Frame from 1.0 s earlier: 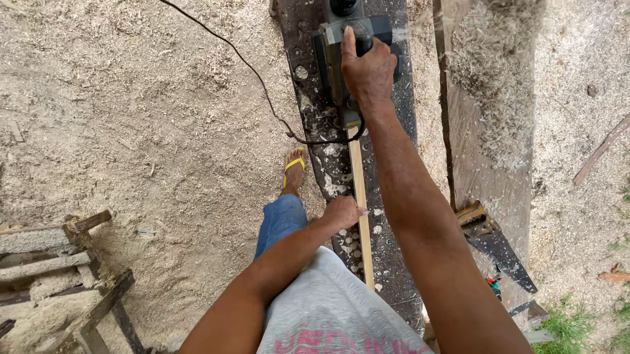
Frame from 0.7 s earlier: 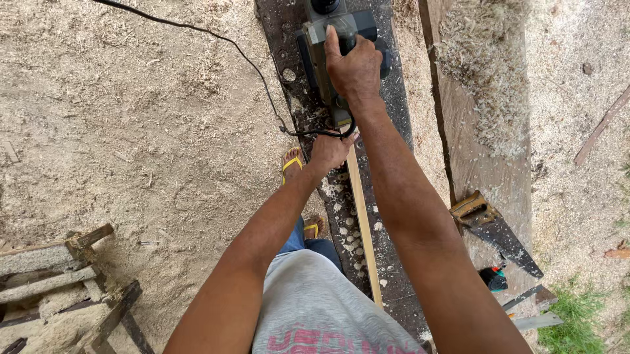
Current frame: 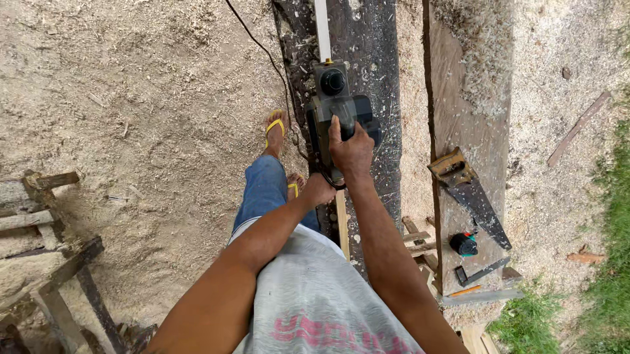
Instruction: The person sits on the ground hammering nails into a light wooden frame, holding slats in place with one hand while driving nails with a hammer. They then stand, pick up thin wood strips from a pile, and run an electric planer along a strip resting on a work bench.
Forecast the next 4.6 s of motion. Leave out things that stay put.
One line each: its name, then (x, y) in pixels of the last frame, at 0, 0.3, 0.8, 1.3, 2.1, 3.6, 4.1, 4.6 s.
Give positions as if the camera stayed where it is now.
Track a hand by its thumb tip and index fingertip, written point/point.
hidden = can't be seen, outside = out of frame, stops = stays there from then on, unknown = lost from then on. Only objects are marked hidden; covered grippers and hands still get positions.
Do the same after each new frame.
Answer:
electric hand planer: (339, 118) (335, 75) (332, 42) outside outside outside outside outside
long thin wood strip: (341, 205) (340, 192) (339, 168) (338, 144) (333, 100) (328, 42) (326, 23) (323, 4)
left hand: (348, 180)/(339, 187) (351, 188)/(333, 197) (348, 137)/(336, 118) (349, 148)/(323, 146) (346, 79)/(325, 77) outside/(322, 9) (339, 4)/(311, 12) outside/(304, 12)
right hand: (334, 119)/(344, 128) (330, 73)/(337, 90) (329, 38)/(336, 53) outside outside outside outside unknown

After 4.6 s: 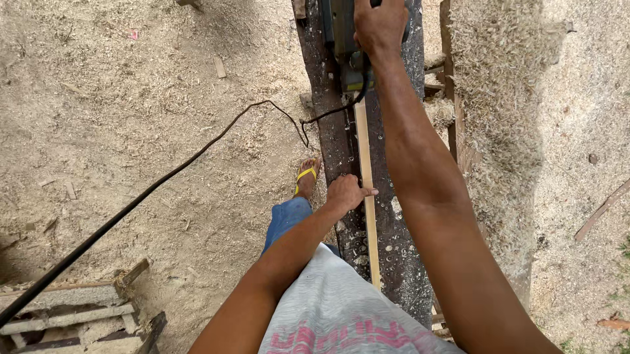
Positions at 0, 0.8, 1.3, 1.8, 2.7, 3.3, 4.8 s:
electric hand planer: (381, 161) (405, 307) outside outside outside outside outside
long thin wood strip: (368, 192) (384, 245) (384, 245) (373, 348) (376, 315) (366, 325) (365, 321)
left hand: (375, 193)/(352, 192) (431, 277)/(416, 245) outside outside outside outside/(379, 343) outside/(381, 339)

